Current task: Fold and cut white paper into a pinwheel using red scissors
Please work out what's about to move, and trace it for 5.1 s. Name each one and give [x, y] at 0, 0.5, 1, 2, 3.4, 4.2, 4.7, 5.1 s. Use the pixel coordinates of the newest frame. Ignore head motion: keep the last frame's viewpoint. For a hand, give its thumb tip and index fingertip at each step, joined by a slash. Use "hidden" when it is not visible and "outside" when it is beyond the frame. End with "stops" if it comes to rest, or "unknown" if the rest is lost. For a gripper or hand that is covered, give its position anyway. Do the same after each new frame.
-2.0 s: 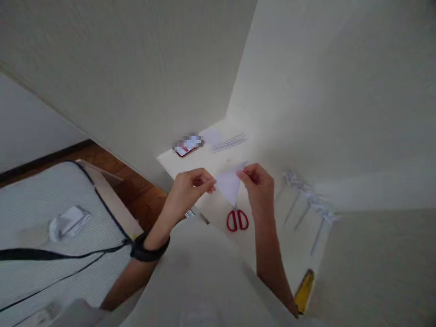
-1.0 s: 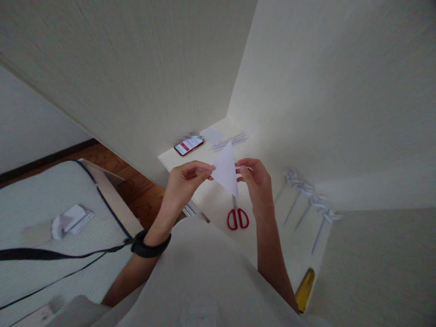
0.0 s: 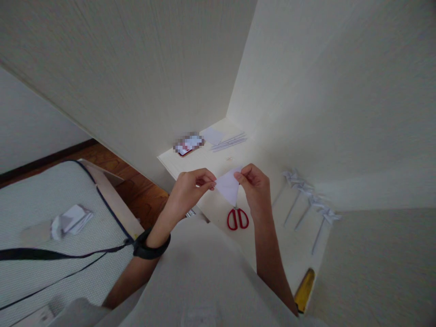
white folded paper: [228, 185] [225, 190] [224, 194] [225, 192] [216, 192] [215, 195] [211, 192] [210, 192]
left hand: [216, 183]/[217, 184] [221, 185]/[217, 189] [222, 189]/[218, 193] [221, 187]/[218, 191] [220, 180]/[214, 185] [219, 183]/[214, 188] [214, 178]/[208, 183] [212, 177]/[207, 181]
right hand: [234, 172]/[241, 180] [225, 178]/[229, 182] [230, 176]/[230, 178] [229, 177]/[228, 178] [222, 172]/[221, 172] [221, 175]/[221, 178] [216, 178]/[217, 180] [215, 178]/[215, 179]

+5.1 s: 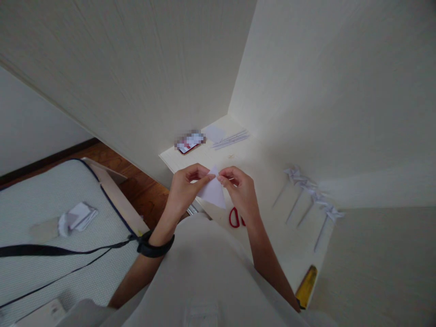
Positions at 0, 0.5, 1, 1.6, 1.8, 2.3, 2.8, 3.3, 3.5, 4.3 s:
white folded paper: [213, 191] [213, 187] [213, 187] [211, 182] [214, 184] [209, 179] [206, 173] [212, 175] [212, 175] [225, 170]
left hand: [215, 176]/[210, 179] [214, 174]/[210, 177] [213, 174]/[210, 176] [213, 172]/[208, 174] [216, 174]/[211, 176] [210, 170]/[204, 174] [205, 165]/[201, 166] [217, 171]/[214, 173] [217, 172]/[215, 174] [204, 169]/[209, 162]
right hand: [218, 176]/[218, 178] [219, 177]/[219, 180] [217, 178]/[219, 180] [217, 181]/[218, 183] [219, 179]/[220, 182] [217, 180]/[218, 182] [222, 177]/[221, 178] [221, 174]/[221, 177] [220, 175]/[221, 179] [240, 172]/[240, 175]

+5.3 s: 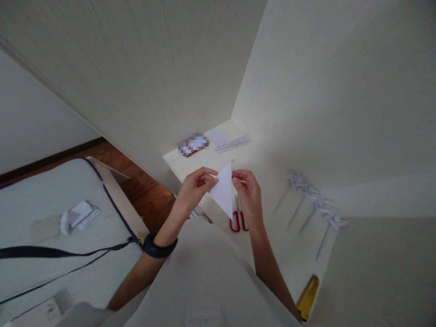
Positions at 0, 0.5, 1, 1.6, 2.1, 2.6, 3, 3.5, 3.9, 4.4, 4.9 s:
white folded paper: [223, 189] [226, 194] [228, 198] [231, 198] [228, 197] [221, 181] [226, 176] [238, 174] [230, 180] stops
left hand: [221, 180]/[218, 177] [224, 185]/[225, 182] [226, 186]/[227, 184] [228, 187]/[231, 188] [225, 185]/[233, 188] [219, 174]/[225, 176] [212, 172]/[217, 172] [216, 170]/[227, 173] [235, 204]/[236, 175] [225, 187]/[224, 171] [225, 182]/[225, 178]
right hand: [234, 177]/[233, 175] [236, 177]/[238, 179] [239, 177]/[242, 181] [246, 176]/[248, 179] [242, 175]/[243, 175] [213, 196]/[231, 163] [235, 186]/[237, 166] [232, 179]/[237, 173] [234, 181]/[239, 172] [238, 179]/[239, 176] [239, 180]/[238, 173]

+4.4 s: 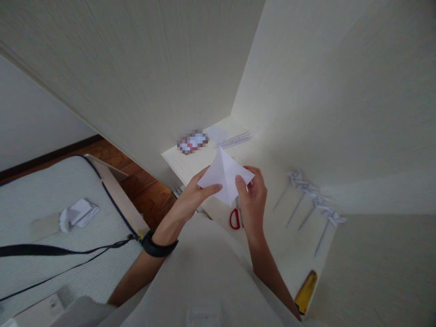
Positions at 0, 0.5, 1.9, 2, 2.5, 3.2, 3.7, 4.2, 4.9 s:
white folded paper: [225, 176] [226, 176] [223, 181] [223, 180] [223, 179] [229, 176] [231, 177] stops
left hand: [224, 185]/[222, 168] [224, 180]/[223, 175] [218, 177]/[222, 174] [216, 173]/[222, 173] [226, 185]/[223, 176] [225, 183]/[223, 183] [227, 188]/[222, 188] [223, 182]/[223, 187] [225, 187]/[221, 190]
right hand: [237, 176]/[238, 173] [238, 177]/[237, 170] [240, 186]/[223, 177] [240, 187]/[224, 176] [241, 183]/[231, 170] [237, 175]/[237, 181] [232, 178]/[233, 180] [235, 176]/[236, 181] [234, 178]/[235, 184]

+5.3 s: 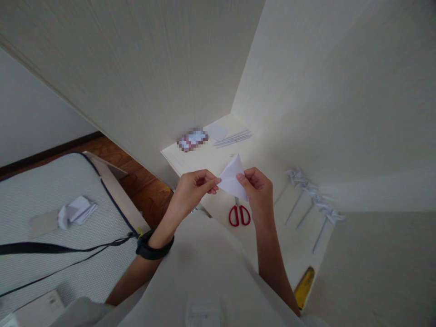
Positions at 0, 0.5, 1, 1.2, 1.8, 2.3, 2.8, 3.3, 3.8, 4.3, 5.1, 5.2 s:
white folded paper: [232, 178] [228, 171] [228, 169] [225, 167] [224, 165] [221, 167] [212, 175] [220, 181] [221, 182] [221, 183] [216, 178] [219, 179]
left hand: [223, 181]/[218, 188] [217, 175]/[213, 181] [215, 171]/[212, 177] [212, 169]/[210, 174] [212, 170]/[210, 175] [211, 171]/[210, 170] [214, 171]/[211, 154] [215, 176]/[217, 178] [219, 177]/[221, 179] [219, 178]/[220, 181] [211, 171]/[213, 175] [213, 172]/[214, 176]
right hand: [237, 174]/[240, 181] [236, 176]/[235, 178] [237, 174]/[236, 175] [236, 173]/[236, 176] [236, 173]/[236, 177] [236, 173]/[236, 176] [227, 178]/[226, 181] [229, 178]/[225, 180] [226, 180]/[222, 180] [228, 181]/[224, 181] [265, 172]/[263, 174] [259, 172]/[260, 171]

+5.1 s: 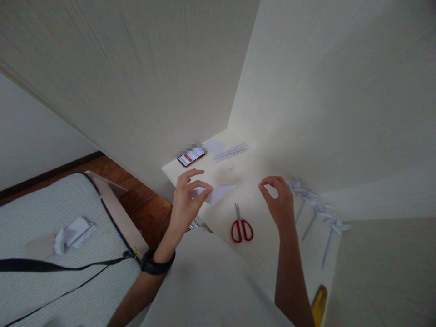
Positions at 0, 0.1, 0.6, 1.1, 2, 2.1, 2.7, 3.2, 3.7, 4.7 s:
white folded paper: [215, 193] [217, 194] [223, 199] [228, 199] [241, 198] [243, 197] [227, 197] [222, 195] [221, 198] [226, 202]
left hand: [209, 187]/[212, 190] [212, 187]/[213, 191] [218, 191]/[220, 193] [220, 195]/[220, 200] [213, 192]/[214, 196] [208, 190]/[210, 193] [224, 195]/[224, 192] [218, 188]/[221, 188] [220, 190]/[218, 193] [226, 199]/[222, 203]
right hand: [261, 185]/[260, 187] [255, 186]/[256, 184] [230, 190]/[231, 190] [233, 190]/[235, 192] [249, 186]/[251, 189] [251, 184]/[253, 188] [240, 184]/[234, 183] [231, 191]/[231, 193] [227, 196]/[227, 198] [229, 194]/[230, 197]

